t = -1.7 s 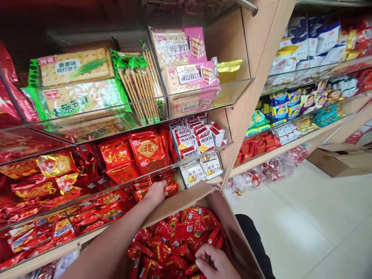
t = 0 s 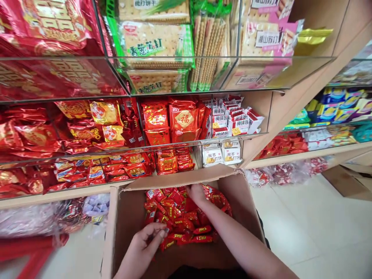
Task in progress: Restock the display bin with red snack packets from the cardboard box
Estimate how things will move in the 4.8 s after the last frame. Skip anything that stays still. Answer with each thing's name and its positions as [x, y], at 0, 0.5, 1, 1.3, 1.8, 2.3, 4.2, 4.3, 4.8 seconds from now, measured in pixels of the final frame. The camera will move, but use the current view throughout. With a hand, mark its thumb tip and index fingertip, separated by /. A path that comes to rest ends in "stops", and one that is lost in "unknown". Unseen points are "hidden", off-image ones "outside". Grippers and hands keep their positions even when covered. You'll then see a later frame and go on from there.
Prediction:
red and gold snack packet: hidden [177, 196] [184, 217] [191, 233] [195, 224] [193, 214] hidden hidden hidden
left hand: [165, 231]/[168, 228] [164, 207]/[169, 207] [179, 220]/[177, 207] [190, 236]/[191, 222] [189, 221]/[184, 194] [184, 217]/[183, 193] [136, 186]/[140, 181] stops
right hand: [186, 185]/[188, 183] [187, 197]/[183, 194] [192, 219]/[191, 207] [198, 225]/[195, 215] [204, 228]/[199, 213] [197, 222]/[198, 211] unknown

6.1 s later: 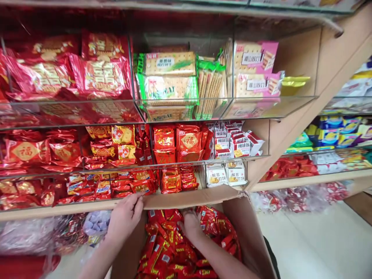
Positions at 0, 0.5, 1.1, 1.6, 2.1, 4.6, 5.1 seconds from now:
red and gold snack packet: hidden [187, 243] [186, 233] [194, 238] [192, 250] [188, 181] [187, 182]
left hand: [141, 198]/[144, 195] [173, 234]/[175, 225] [187, 242]/[182, 225] [185, 230]/[182, 217] [185, 230]/[182, 221] [146, 194]/[147, 194] [145, 194]/[147, 194]
right hand: [181, 222]/[182, 216] [205, 250]/[191, 245] [196, 238]/[199, 240] [202, 225]/[201, 225] [200, 247]/[197, 234] [194, 186]/[194, 183] [194, 181]/[193, 183]

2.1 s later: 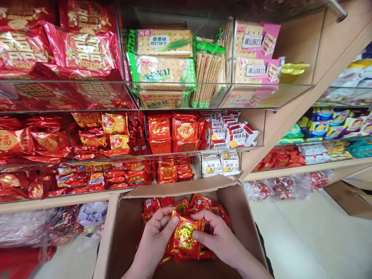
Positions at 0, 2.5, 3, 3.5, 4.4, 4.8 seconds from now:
red and gold snack packet: [186, 236] [182, 172] [182, 174] [182, 174] hidden hidden
left hand: [179, 217]/[177, 210] [140, 185]/[141, 185] [139, 185]/[141, 185] [139, 185]/[141, 184] [141, 185]/[142, 186] [147, 209]/[152, 199]
right hand: [194, 232]/[191, 221] [189, 177]/[188, 174] [188, 173]/[187, 175] [189, 175]/[185, 169] [193, 216]/[189, 206] [198, 227]/[187, 222]

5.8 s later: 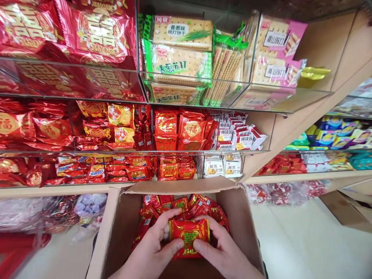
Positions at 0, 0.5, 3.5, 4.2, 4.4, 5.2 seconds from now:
red and gold snack packet: [189, 237] [209, 173] hidden hidden hidden hidden
left hand: [181, 237]/[181, 210] [149, 179]/[152, 176] [145, 186]/[150, 182] [145, 187]/[150, 183] [145, 187]/[149, 182] [170, 214]/[175, 197]
right hand: [197, 242]/[193, 222] [210, 177]/[212, 172] [185, 159]/[189, 163] [183, 205]/[178, 200] [185, 210]/[181, 207] [197, 221]/[195, 212]

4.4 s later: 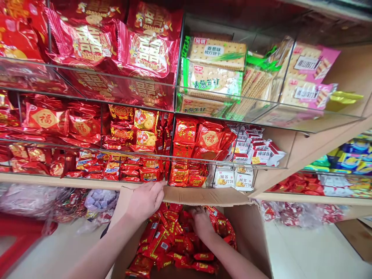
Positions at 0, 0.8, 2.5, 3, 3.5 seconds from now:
left hand: [160, 188]/[164, 184] [189, 220]/[193, 203] [158, 182]/[158, 185] stops
right hand: [193, 217]/[189, 213] [216, 232]/[213, 221] unknown

